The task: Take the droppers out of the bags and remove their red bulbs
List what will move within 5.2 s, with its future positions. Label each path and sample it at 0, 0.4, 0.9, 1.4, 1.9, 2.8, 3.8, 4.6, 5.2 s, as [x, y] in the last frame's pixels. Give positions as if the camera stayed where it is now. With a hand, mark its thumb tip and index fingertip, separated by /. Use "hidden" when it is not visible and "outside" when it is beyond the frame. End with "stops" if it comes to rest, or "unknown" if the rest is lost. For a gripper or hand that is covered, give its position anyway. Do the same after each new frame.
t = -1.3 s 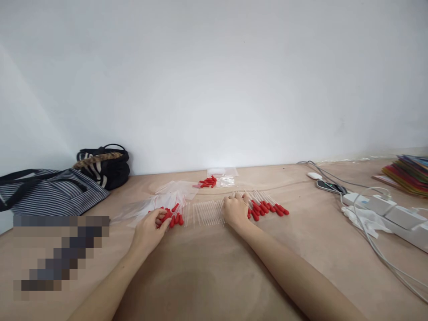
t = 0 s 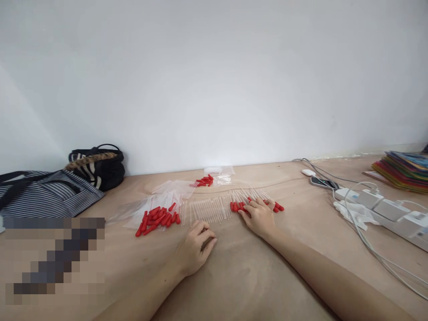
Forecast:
red rubber bulb: hidden [219, 234] [212, 238] [213, 242] [196, 229] [159, 216] hidden hidden hidden
clear glass dropper tube: hidden [217, 216] [225, 236] [226, 240] [236, 220] [225, 209] hidden hidden hidden
red rubber bulb: hidden hidden hidden hidden hidden hidden hidden [217, 238] [207, 233]
clear glass dropper tube: hidden hidden hidden hidden hidden hidden hidden [208, 222] [199, 210]
red rubber bulb: hidden hidden hidden hidden hidden hidden hidden [201, 210] [208, 205]
left hand: [213, 238]/[215, 242] [219, 230]/[223, 233] [215, 240]/[218, 241] [213, 241]/[214, 248] [199, 231]/[200, 233] [164, 218]/[160, 217] [213, 235]/[215, 239] [219, 230]/[217, 238] [211, 222]/[207, 229]
right hand: [242, 208]/[246, 214] [222, 238]/[226, 239] [229, 235]/[226, 230] [232, 240]/[233, 244] [243, 224]/[236, 222] [226, 205]/[228, 209] [243, 208]/[246, 217] [219, 244]/[224, 240] [224, 218]/[228, 223]

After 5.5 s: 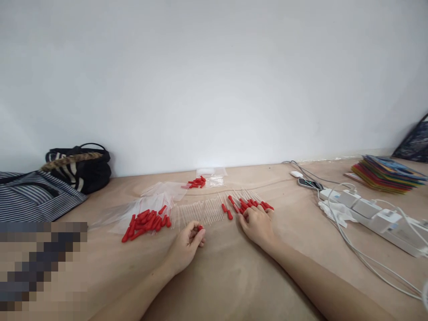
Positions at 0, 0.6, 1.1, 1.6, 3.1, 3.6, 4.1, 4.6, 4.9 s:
red rubber bulb: [199, 229] [206, 237] [207, 241] [178, 224] hidden hidden hidden hidden hidden
clear glass dropper tube: [199, 217] [218, 234] [223, 241] [234, 214] [215, 211] [215, 211] hidden hidden hidden
red rubber bulb: [231, 200] [231, 200] [231, 200] [231, 200] [231, 200] [231, 200] [196, 203] [198, 202] [212, 203]
clear glass dropper tube: [238, 210] hidden hidden hidden hidden hidden [199, 218] [198, 217] [206, 215]
left hand: [206, 230]/[203, 233] [210, 240]/[213, 239] [203, 239]/[204, 247] [177, 228]/[177, 220] [212, 237]/[215, 240] [216, 229]/[218, 228] [208, 223]/[208, 234] [201, 225]/[201, 231] [203, 224]/[204, 232]
right hand: [242, 213]/[245, 221] [222, 238]/[220, 229] [236, 238]/[242, 246] [240, 216]/[235, 217] [238, 215]/[241, 221] [239, 216]/[241, 222] [224, 215]/[225, 219] [229, 203]/[232, 206] [232, 205]/[230, 201]

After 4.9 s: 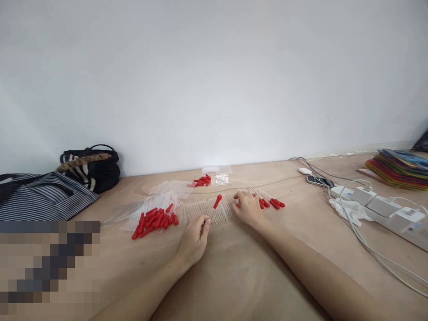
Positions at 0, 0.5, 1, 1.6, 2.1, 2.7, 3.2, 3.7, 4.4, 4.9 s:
red rubber bulb: [217, 202] hidden hidden [218, 233] [213, 233] [215, 243] [214, 244] [213, 243] [167, 213] [164, 214]
clear glass dropper tube: [211, 213] [222, 238] [221, 235] [238, 214] [227, 230] [227, 240] [227, 240] [227, 239] [234, 204] [225, 212]
left hand: [209, 222]/[210, 230] [215, 238]/[217, 244] [215, 236]/[217, 235] [223, 236]/[224, 222] [213, 235]/[218, 235] [212, 242]/[214, 251] [212, 243]/[212, 254] [210, 242]/[207, 255] [171, 215]/[170, 209] [167, 215]/[163, 212]
right hand: [238, 203]/[235, 199] [230, 237]/[230, 237] [229, 236]/[228, 236] [224, 229]/[222, 230] [234, 231]/[230, 231] [234, 238]/[236, 243] [235, 238]/[236, 243] [236, 237]/[237, 242] [237, 205]/[236, 209] [225, 206]/[230, 211]

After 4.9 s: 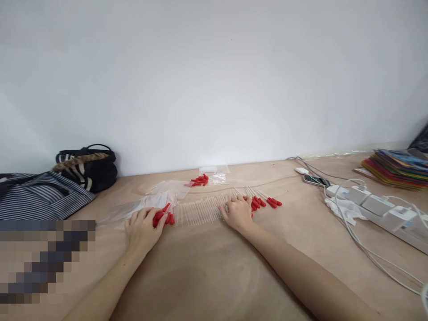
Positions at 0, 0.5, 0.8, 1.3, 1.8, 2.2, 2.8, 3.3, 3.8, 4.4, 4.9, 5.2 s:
red rubber bulb: hidden hidden hidden [217, 230] [207, 237] [208, 237] [195, 230] [171, 212] hidden hidden hidden hidden
clear glass dropper tube: hidden hidden hidden [219, 214] [218, 235] [221, 235] [229, 220] [234, 205] hidden hidden hidden hidden
red rubber bulb: hidden hidden hidden hidden hidden hidden hidden hidden hidden [238, 213] [225, 217] [211, 225]
clear glass dropper tube: hidden hidden hidden hidden hidden hidden hidden hidden hidden [233, 200] [223, 199] [224, 216]
left hand: [164, 215]/[160, 212] [202, 231]/[204, 227] [208, 232]/[212, 230] [220, 220]/[225, 225] [212, 238]/[217, 234] [210, 238]/[208, 246] [195, 229]/[200, 229] [174, 210]/[174, 206] [196, 239]/[200, 242] [208, 240]/[212, 243] [226, 215]/[228, 221] [214, 227]/[216, 230]
right hand: [222, 205]/[227, 211] [232, 203]/[235, 208] [233, 203]/[235, 207] [221, 227]/[222, 237] [224, 235]/[221, 233] [225, 236]/[228, 240] [239, 225]/[233, 224] [239, 203]/[238, 208] [228, 205]/[231, 212] [238, 215]/[243, 220] [226, 222]/[229, 229] [228, 226]/[228, 218]

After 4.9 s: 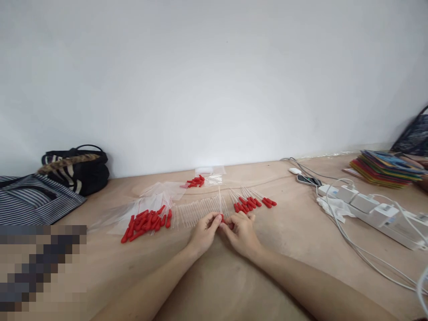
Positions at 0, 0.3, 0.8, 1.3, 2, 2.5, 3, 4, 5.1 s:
red rubber bulb: [221, 218] [207, 227] [210, 240] [196, 233] [163, 215] hidden hidden hidden hidden
clear glass dropper tube: [220, 200] [221, 217] [220, 237] [224, 226] [229, 208] hidden hidden hidden hidden
red rubber bulb: hidden hidden hidden hidden hidden hidden [240, 211] [205, 228] [202, 238]
clear glass dropper tube: hidden hidden hidden hidden hidden hidden [233, 199] [210, 214] [214, 237]
left hand: [222, 216]/[225, 222] [210, 229]/[212, 232] [209, 239]/[212, 246] [197, 233]/[199, 238] [167, 211]/[165, 212] [197, 247]/[205, 244] [198, 246]/[205, 243] [209, 229]/[209, 237] [202, 237]/[201, 245]
right hand: [222, 223]/[226, 230] [225, 227]/[225, 219] [223, 237]/[223, 241] [235, 226]/[229, 227] [232, 205]/[232, 211] [241, 206]/[245, 211] [235, 210]/[239, 212] [219, 233]/[213, 227] [221, 237]/[225, 242]

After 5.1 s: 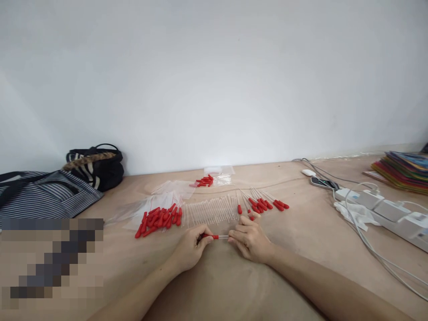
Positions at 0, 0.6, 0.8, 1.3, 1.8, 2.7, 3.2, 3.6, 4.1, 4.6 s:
red rubber bulb: [212, 237] [199, 227] [172, 209] hidden hidden hidden hidden hidden hidden hidden
clear glass dropper tube: [224, 236] [231, 216] [236, 209] [235, 207] hidden hidden hidden hidden hidden hidden
red rubber bulb: [239, 210] [239, 210] hidden hidden hidden [239, 207] [223, 229] [213, 239] [214, 242] [174, 212]
clear glass dropper tube: [237, 198] [237, 198] hidden hidden hidden [235, 194] [224, 214] [225, 235] [226, 239] [238, 212]
left hand: [212, 236]/[211, 244] [197, 227]/[201, 226] [175, 221]/[177, 214] [177, 224]/[177, 220] [193, 237]/[199, 234] [211, 235]/[216, 236] [224, 227]/[224, 229] [215, 240]/[217, 241] [210, 240]/[211, 247] [178, 219]/[184, 216]
right hand: [231, 237]/[234, 242] [244, 221]/[237, 221] [246, 214]/[239, 211] [238, 202]/[237, 207] [242, 205]/[246, 210] [240, 207]/[243, 216] [229, 233]/[228, 237] [231, 235]/[227, 231] [236, 235]/[238, 240] [247, 216]/[241, 215]

